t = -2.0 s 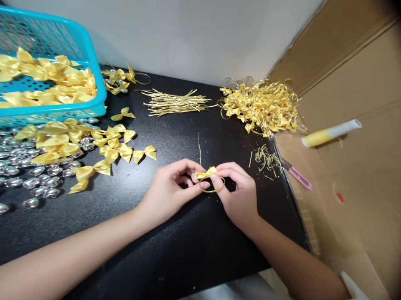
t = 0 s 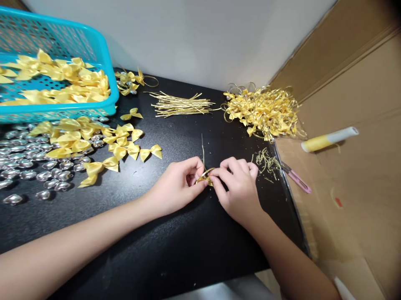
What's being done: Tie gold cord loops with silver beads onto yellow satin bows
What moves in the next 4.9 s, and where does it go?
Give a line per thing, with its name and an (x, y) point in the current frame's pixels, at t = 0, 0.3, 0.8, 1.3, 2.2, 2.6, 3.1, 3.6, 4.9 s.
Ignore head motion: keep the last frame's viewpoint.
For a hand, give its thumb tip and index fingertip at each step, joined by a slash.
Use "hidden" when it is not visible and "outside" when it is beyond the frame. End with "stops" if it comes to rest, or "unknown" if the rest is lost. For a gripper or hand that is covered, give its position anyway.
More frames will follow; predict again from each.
yellow satin bow with gold cord loop and silver bead: (206, 177) (205, 173) (183, 139) (194, 146) (196, 158) (213, 195) (215, 186) (210, 175) (211, 176)
left hand: (208, 181)/(198, 182) (208, 177)/(194, 174) (185, 141)/(170, 138) (196, 149)/(188, 142) (194, 160)/(196, 151) (219, 202)/(216, 190) (218, 189)/(212, 187) (213, 177)/(213, 172) (214, 178)/(211, 175)
right hand: (215, 175)/(211, 178) (212, 190)/(214, 200) (225, 177)/(220, 193) (256, 153)/(261, 146) (238, 155)/(238, 154) (243, 149)/(241, 146) (251, 163)/(249, 162) (222, 181)/(220, 187) (218, 180)/(217, 185)

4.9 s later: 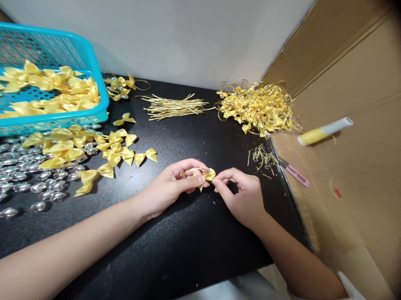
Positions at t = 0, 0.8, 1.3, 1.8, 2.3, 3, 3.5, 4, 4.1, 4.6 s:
left hand: (210, 179)/(207, 175) (210, 180)/(204, 176) (210, 180)/(206, 178) (209, 182)/(202, 179) (208, 182)/(197, 179) (210, 184)/(198, 179) (207, 177)/(195, 173) (211, 176)/(194, 176) (213, 177)/(194, 179) (212, 178)/(195, 181)
right hand: (215, 179)/(214, 185) (213, 180)/(214, 187) (215, 180)/(215, 187) (213, 181)/(213, 187) (214, 179)/(216, 187) (214, 179)/(213, 187) (215, 178)/(212, 183) (211, 181)/(205, 180) (210, 180)/(205, 175) (217, 179)/(211, 185)

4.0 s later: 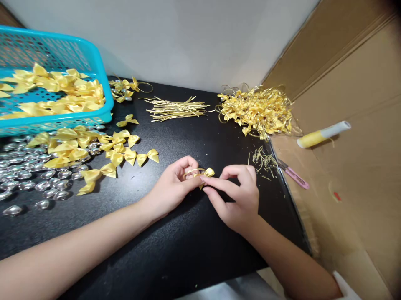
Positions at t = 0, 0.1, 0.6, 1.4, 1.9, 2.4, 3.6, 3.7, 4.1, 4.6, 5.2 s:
yellow satin bow with gold cord loop and silver bead: (206, 174) (206, 175) (208, 177) (204, 169) (207, 169) (207, 169) (211, 171) (211, 171) (211, 169) stops
left hand: (211, 177)/(194, 177) (213, 178)/(195, 179) (212, 179)/(196, 182) (208, 171)/(197, 170) (206, 170)/(203, 167) (209, 179)/(204, 172) (209, 175)/(202, 175) (209, 175)/(200, 175) (208, 174)/(200, 178) stops
right hand: (211, 182)/(206, 180) (210, 181)/(206, 176) (217, 181)/(211, 186) (260, 160)/(263, 161) (210, 178)/(211, 181) (211, 178)/(213, 186) (212, 179)/(214, 189) (212, 179)/(214, 189) (211, 177)/(213, 185) stops

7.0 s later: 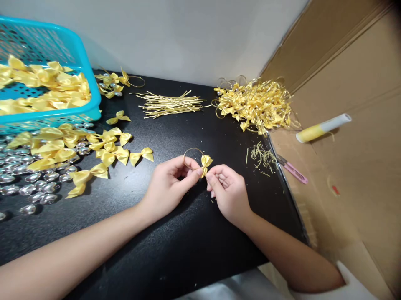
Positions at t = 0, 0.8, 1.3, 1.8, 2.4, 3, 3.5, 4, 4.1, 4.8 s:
yellow satin bow with gold cord loop and silver bead: (206, 164) (204, 165) (206, 165) (206, 165) (207, 164) (206, 164) (205, 170) (205, 172) (205, 172) (205, 168)
left hand: (203, 171)/(198, 176) (202, 173)/(197, 173) (199, 171)/(197, 177) (200, 173)/(198, 178) (206, 173)/(204, 175) (207, 172)/(203, 173) (208, 175)/(202, 177) (208, 179)/(202, 184) (208, 179)/(203, 182) (205, 172)/(201, 174)
right hand: (207, 175)/(208, 181) (205, 174)/(207, 182) (206, 174)/(207, 182) (205, 175)/(206, 182) (205, 176)/(206, 181) (207, 175)/(206, 179) (211, 175)/(207, 175) (208, 174)/(204, 175) (208, 174)/(204, 176) (225, 165)/(225, 168)

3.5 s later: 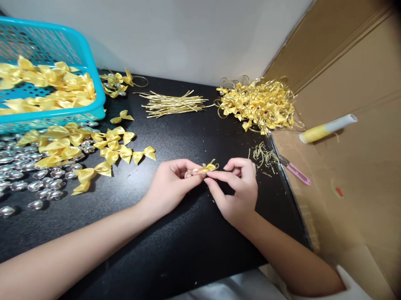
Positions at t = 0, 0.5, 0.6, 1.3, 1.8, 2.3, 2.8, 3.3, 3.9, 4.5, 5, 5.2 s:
yellow satin bow with gold cord loop and silver bead: (206, 169) (207, 172) (206, 171) (207, 168) (208, 170) (207, 169) (228, 177) (236, 179) (208, 170) (208, 170) (207, 166) (207, 166)
left hand: (209, 175)/(204, 176) (209, 179)/(203, 183) (209, 178)/(204, 181) (206, 171)/(203, 174) (205, 174)/(201, 178) (204, 173)/(200, 177) (206, 177)/(205, 175) (213, 183)/(213, 177) (211, 163)/(208, 160) (205, 173)/(211, 156) (201, 171)/(210, 157) (201, 171)/(210, 157)
right hand: (212, 175)/(208, 175) (210, 173)/(205, 175) (209, 173)/(206, 175) (227, 165)/(226, 168) (261, 162)/(262, 162) (280, 152)/(283, 150) (270, 152)/(265, 159) (247, 151)/(245, 161) (225, 138)/(219, 146) (224, 164)/(219, 168) (257, 162)/(250, 165) (263, 166)/(257, 168)

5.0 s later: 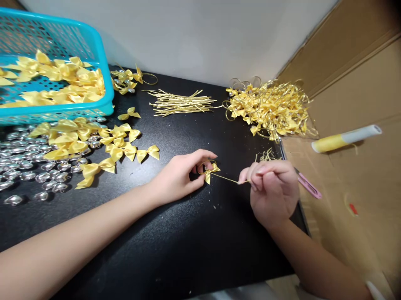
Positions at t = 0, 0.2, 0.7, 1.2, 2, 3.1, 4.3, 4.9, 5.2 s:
yellow satin bow with gold cord loop and silver bead: (211, 171) (211, 171) (212, 172) (213, 174) (209, 159) (204, 165) (206, 168) (210, 181) (211, 182)
left hand: (204, 175)/(215, 160) (204, 174)/(215, 161) (208, 176)/(214, 163) (211, 174)/(219, 161) (207, 164)/(206, 139) (208, 153)/(204, 162) (209, 170)/(212, 160) (212, 178)/(215, 174) (212, 180)/(217, 177)
right hand: (266, 172)/(258, 175) (272, 178)/(265, 180) (257, 176)/(248, 176) (250, 177)/(243, 178) (253, 165)/(247, 169) (232, 164)/(227, 166) (261, 158)/(255, 162) (265, 152)/(261, 157) (274, 146)/(268, 152)

